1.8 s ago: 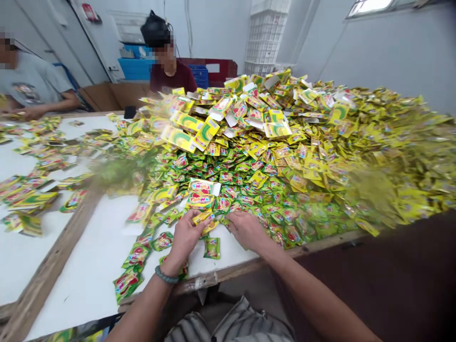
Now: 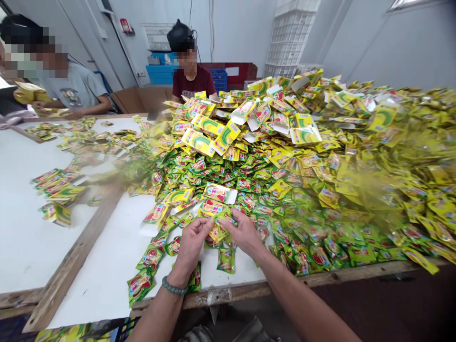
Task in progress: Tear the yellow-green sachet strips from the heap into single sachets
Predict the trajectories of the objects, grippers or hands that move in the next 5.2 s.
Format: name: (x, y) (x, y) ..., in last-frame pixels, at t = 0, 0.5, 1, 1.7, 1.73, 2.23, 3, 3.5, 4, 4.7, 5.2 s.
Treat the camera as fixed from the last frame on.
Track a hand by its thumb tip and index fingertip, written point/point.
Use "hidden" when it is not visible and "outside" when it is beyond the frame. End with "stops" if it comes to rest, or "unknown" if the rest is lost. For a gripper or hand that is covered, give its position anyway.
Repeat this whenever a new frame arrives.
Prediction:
yellow-green printed carton: (212, 207) (215, 209) (210, 211) (212, 220) (212, 220) (213, 222) (209, 222) (213, 226) hidden hidden hidden
yellow-green printed carton: (219, 194) (219, 194) (219, 194) (219, 194) (219, 194) (219, 194) (219, 194) (219, 194) (219, 194) (221, 202) (220, 216)
small bunch of yellow and green sachets: (219, 228) (230, 190) (226, 203) (229, 202) (229, 202) (222, 205) hidden hidden hidden hidden hidden
small bunch of yellow and green sachets: hidden hidden hidden hidden hidden hidden hidden hidden hidden (237, 196) (229, 201)
left hand: (214, 221)/(214, 224) (219, 221)/(215, 196) (206, 206)/(203, 216) (214, 217)/(214, 210) (214, 217)/(214, 210) (214, 217)/(215, 210) (211, 211)/(207, 207) (217, 223)/(212, 212) unknown
right hand: (220, 219)/(221, 218) (235, 186)/(236, 187) (222, 200)/(222, 198) (226, 201)/(224, 200) (225, 202)/(224, 201) (221, 205)/(223, 211) (220, 211)/(218, 210) (216, 220)/(211, 199) (276, 192)/(276, 185) (239, 191)/(238, 192) (225, 201)/(227, 206)

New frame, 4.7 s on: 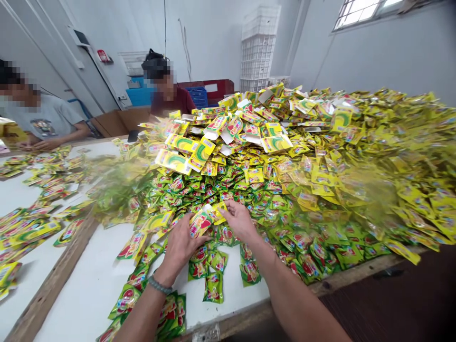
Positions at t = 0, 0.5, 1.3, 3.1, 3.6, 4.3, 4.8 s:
yellow-green printed carton: (201, 222) (199, 239) (193, 241) hidden outside stops
small bunch of yellow and green sachets: (219, 213) (211, 219) (215, 216) hidden hidden hidden hidden
small bunch of yellow and green sachets: hidden hidden hidden hidden hidden (202, 223) (197, 233)
left hand: (209, 233)/(196, 214) (199, 235)/(197, 230) (194, 233)/(191, 226) unknown
right hand: (219, 208)/(219, 208) (206, 220)/(210, 225) (212, 215)/(218, 220) (219, 199)/(216, 190) (227, 199)/(220, 196) (202, 220)/(204, 218) (199, 227)/(197, 225)

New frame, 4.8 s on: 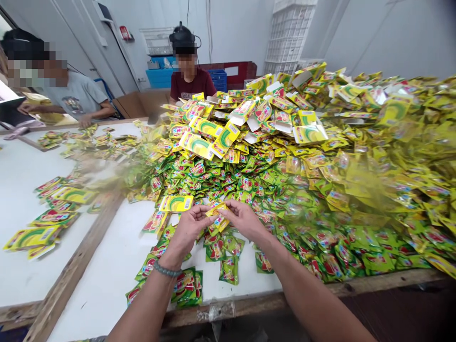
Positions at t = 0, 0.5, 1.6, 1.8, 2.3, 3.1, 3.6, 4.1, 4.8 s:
yellow-green printed carton: hidden hidden (214, 215) (214, 222) (219, 228) (213, 227) (205, 233) (3, 207) hidden
small bunch of yellow and green sachets: (218, 218) (243, 196) (247, 192) (235, 203) (234, 209) hidden hidden hidden hidden
left hand: (221, 217)/(216, 210) (218, 217)/(222, 196) (214, 215)/(213, 212) (212, 217)/(212, 213) (218, 224)/(217, 219) (215, 218)/(215, 211) (214, 224)/(216, 219) (157, 217)/(165, 213) (227, 215)/(221, 206)
right hand: (220, 212)/(217, 210) (240, 192)/(238, 191) (239, 192)/(239, 191) (229, 202)/(229, 201) (228, 211)/(228, 208) (220, 213)/(216, 211) (214, 223)/(211, 207) (225, 227)/(216, 221) (227, 210)/(221, 207)

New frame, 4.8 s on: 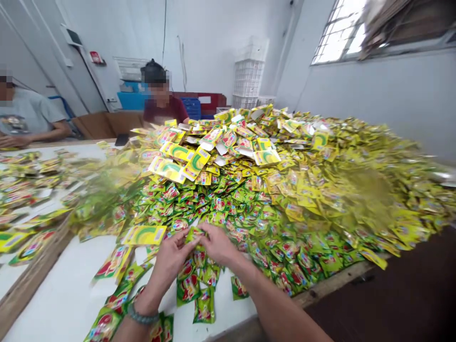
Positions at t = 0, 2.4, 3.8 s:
yellow-green printed carton: (146, 235) hidden (183, 261)
right hand: (200, 234)/(194, 232) (190, 238)/(196, 240) (187, 239)/(190, 236)

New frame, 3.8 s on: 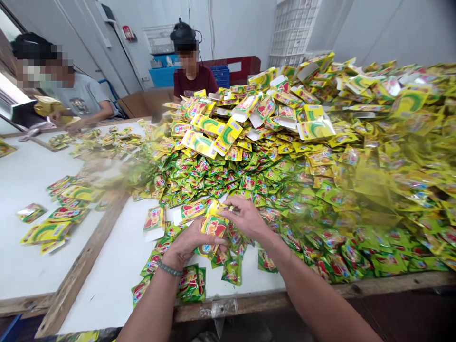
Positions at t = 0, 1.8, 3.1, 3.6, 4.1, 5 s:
small bunch of yellow and green sachets: hidden hidden hidden (214, 213) (213, 216) (228, 199)
left hand: (225, 240)/(225, 234) (164, 194)/(154, 185) (218, 229)/(229, 218) (208, 206)/(210, 210) (210, 209)/(212, 213) (204, 212)/(192, 200)
right hand: (218, 211)/(219, 208) (212, 211)/(205, 196) (230, 172)/(226, 171) (218, 207)/(220, 203) (215, 211)/(219, 206) (220, 199)/(223, 200)

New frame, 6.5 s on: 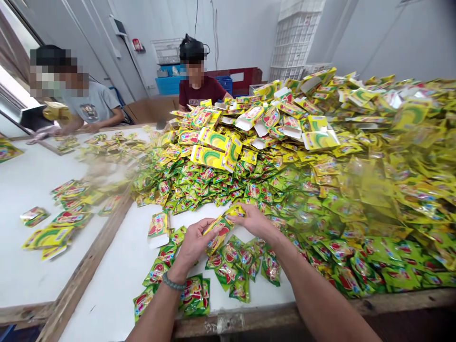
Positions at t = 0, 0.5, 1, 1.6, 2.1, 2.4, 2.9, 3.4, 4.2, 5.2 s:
yellow-green printed carton: (217, 234) (212, 237) (208, 237) (199, 250) hidden hidden hidden hidden hidden hidden
small bunch of yellow and green sachets: (234, 213) (225, 212) hidden hidden hidden hidden hidden hidden hidden hidden
yellow sachet: hidden hidden hidden hidden hidden hidden hidden (229, 219) (243, 212) (229, 223)
left hand: (221, 227)/(222, 223) (218, 228)/(219, 223) (217, 227)/(216, 221) (205, 232)/(201, 236) unknown
right hand: (227, 216)/(225, 213) (223, 216)/(223, 210) (217, 218)/(216, 227) (207, 234)/(208, 238) (225, 208)/(223, 204) (238, 192)/(235, 187) (319, 180)/(313, 163) (234, 214)/(231, 208) (245, 208)/(246, 206) (231, 223)/(232, 219)

